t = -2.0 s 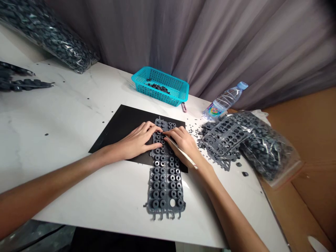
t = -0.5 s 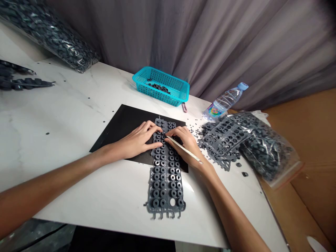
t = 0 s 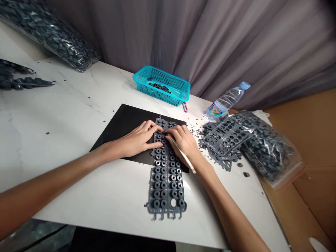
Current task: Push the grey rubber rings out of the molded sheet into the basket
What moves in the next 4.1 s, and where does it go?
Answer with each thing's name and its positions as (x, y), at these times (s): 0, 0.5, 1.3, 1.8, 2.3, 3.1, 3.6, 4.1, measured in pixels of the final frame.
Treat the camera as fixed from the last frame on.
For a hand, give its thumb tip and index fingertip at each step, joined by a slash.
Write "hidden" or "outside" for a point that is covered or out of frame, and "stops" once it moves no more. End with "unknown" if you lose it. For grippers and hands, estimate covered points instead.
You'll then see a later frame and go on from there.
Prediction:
white pencil-like poking tool: (183, 155) (192, 147) (190, 145) (187, 150) (189, 154) (186, 153) (182, 156) (184, 157)
left hand: (162, 144)/(163, 133) (162, 144)/(162, 131) (159, 124)/(152, 124) (164, 121)/(161, 125) (164, 133)/(165, 121) (162, 133)/(166, 124) (164, 136)/(166, 125) (163, 137)/(166, 125)
right hand: (166, 136)/(164, 133) (175, 135)/(174, 133) (171, 134)/(171, 133) (170, 137)/(171, 136) (172, 139)/(172, 137) (169, 138)/(168, 137) (167, 138)/(164, 133) (167, 135)/(165, 132)

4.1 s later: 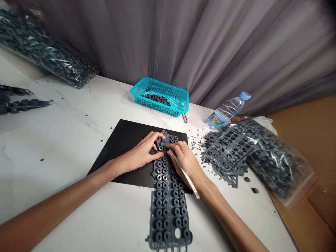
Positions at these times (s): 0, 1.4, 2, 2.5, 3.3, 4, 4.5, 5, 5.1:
white pencil-like poking tool: (186, 176) (186, 163) (184, 168) (192, 160) (184, 163) (205, 154) (184, 163) (183, 160) (182, 161)
left hand: (164, 153)/(167, 140) (164, 145)/(165, 139) (162, 147)/(165, 140) (163, 145)/(165, 139) (163, 145)/(165, 139) (162, 142)/(165, 138) stops
right hand: (168, 152)/(165, 148) (167, 151)/(168, 149) (168, 148)/(167, 145) (174, 147)/(173, 145) (168, 149)/(165, 144) (194, 140)/(194, 132) (165, 150)/(165, 149) (165, 148)/(164, 145) (165, 148)/(163, 143)

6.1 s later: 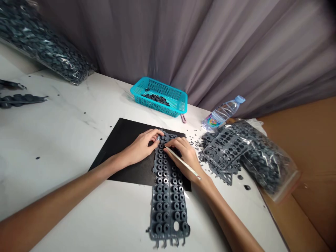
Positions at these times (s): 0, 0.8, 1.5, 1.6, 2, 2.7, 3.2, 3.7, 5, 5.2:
white pencil-like poking tool: (183, 163) (181, 161) (180, 164) (187, 159) (183, 161) (182, 160) (180, 163) (178, 166) (189, 170) (191, 165)
left hand: (159, 141)/(165, 136) (159, 142)/(165, 136) (159, 141)/(165, 137) (159, 141)/(165, 137) (160, 141)/(164, 136) (160, 141)/(165, 136) (159, 142)/(165, 136) (159, 142)/(165, 137) (163, 148)/(167, 141) (163, 152)/(168, 142)
right hand: (164, 149)/(165, 148) (164, 148)/(164, 145) (170, 142)/(167, 137) (178, 138)/(176, 133) (165, 150)/(166, 147) (164, 149)/(166, 148) (164, 147)/(163, 142) (166, 144)/(164, 140) (169, 156)/(169, 150) (171, 150)/(172, 149)

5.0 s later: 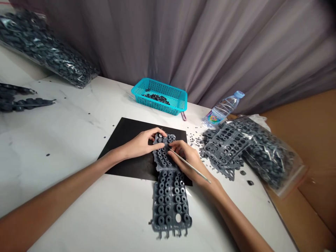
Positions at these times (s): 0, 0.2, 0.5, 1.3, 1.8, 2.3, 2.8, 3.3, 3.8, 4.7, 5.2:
white pencil-like poking tool: (190, 165) (191, 160) (185, 163) (186, 165) (183, 164) (181, 166) (183, 163) (188, 159) (183, 153) (183, 152) (183, 155)
left hand: (164, 145)/(168, 138) (164, 149)/(168, 139) (164, 148)/(168, 138) (165, 142)/(170, 134) (165, 141)/(170, 133) (166, 142)/(170, 134) (165, 142)/(170, 132) (163, 137)/(169, 133) (163, 139)/(164, 136) stops
right hand: (170, 152)/(170, 147) (172, 147)/(173, 146) (169, 149)/(167, 147) (169, 149)/(169, 146) (169, 146)/(168, 144) (168, 147)/(166, 140) (175, 140)/(173, 136) (173, 145)/(174, 141) (167, 144)/(168, 142) (166, 142)/(165, 138) (167, 140)/(164, 136)

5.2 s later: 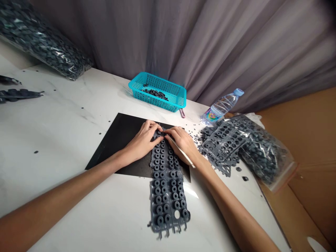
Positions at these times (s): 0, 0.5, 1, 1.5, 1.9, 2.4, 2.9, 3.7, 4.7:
white pencil-like poking tool: (182, 152) (194, 142) (186, 144) (183, 136) (179, 140) (177, 143) (177, 151) (191, 131) (176, 140)
left hand: (161, 137)/(163, 132) (161, 136)/(162, 133) (157, 132)/(158, 130) (157, 132)/(157, 132) (157, 132)/(157, 132) (156, 133)/(157, 131) (157, 133)/(157, 131) (155, 129)/(155, 128) (156, 130)/(158, 128)
right hand: (166, 137)/(163, 132) (185, 128)/(182, 128) (171, 132)/(171, 130) (164, 134)/(164, 131) (161, 136)/(161, 135) (161, 136)/(159, 133) (160, 134)/(159, 132) (174, 126)/(175, 122) (160, 133)/(159, 130)

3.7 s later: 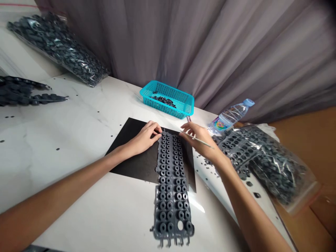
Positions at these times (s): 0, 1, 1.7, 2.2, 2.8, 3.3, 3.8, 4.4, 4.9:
white pencil-like poking tool: (197, 139) (182, 147) (184, 145) (183, 146) (182, 152) (191, 141) (184, 147) (181, 150) (181, 154)
right hand: (181, 133)/(182, 129) (166, 139)/(166, 136) (169, 137)/(166, 134) (166, 139)/(167, 137) (166, 136)/(166, 133) (175, 133)/(174, 131) (167, 141)/(167, 138) (166, 139)/(164, 135) (166, 138)/(164, 134)

